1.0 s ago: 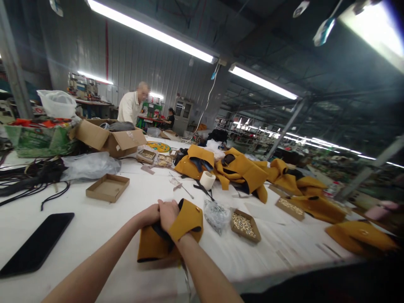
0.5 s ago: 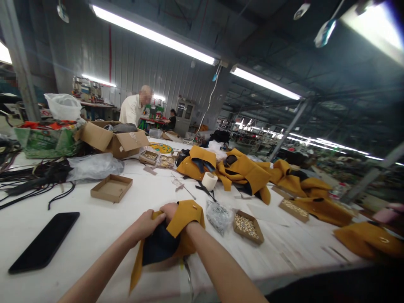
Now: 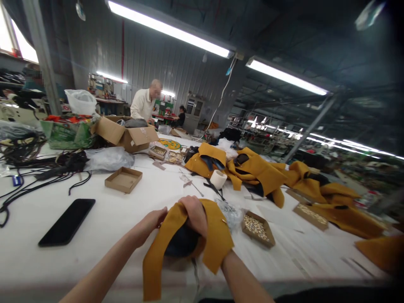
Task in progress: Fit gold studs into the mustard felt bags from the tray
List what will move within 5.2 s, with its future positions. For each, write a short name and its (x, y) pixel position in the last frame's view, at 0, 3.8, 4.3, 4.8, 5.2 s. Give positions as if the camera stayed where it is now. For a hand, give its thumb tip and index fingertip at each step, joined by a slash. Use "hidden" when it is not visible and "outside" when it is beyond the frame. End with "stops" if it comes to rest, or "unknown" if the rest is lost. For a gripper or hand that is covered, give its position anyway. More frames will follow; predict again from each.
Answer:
mustard felt bag: (186, 238) hidden hidden (249, 290) outside

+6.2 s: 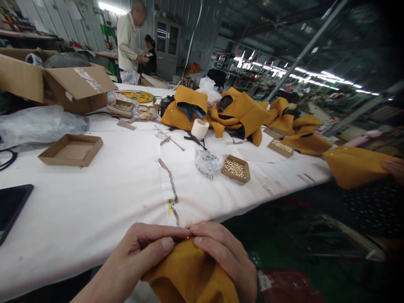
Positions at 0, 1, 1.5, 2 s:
mustard felt bag: (189, 274) (197, 283) (203, 239) (193, 219)
left hand: (177, 241)/(187, 234) (174, 269)/(185, 237) (175, 226)/(151, 185) (168, 218)/(163, 184)

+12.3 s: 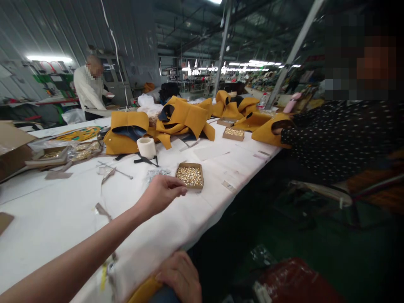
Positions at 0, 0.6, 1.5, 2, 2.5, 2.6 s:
gold stud: (187, 190) outside hidden hidden hidden hidden
left hand: (184, 185)/(185, 189) outside outside outside outside outside

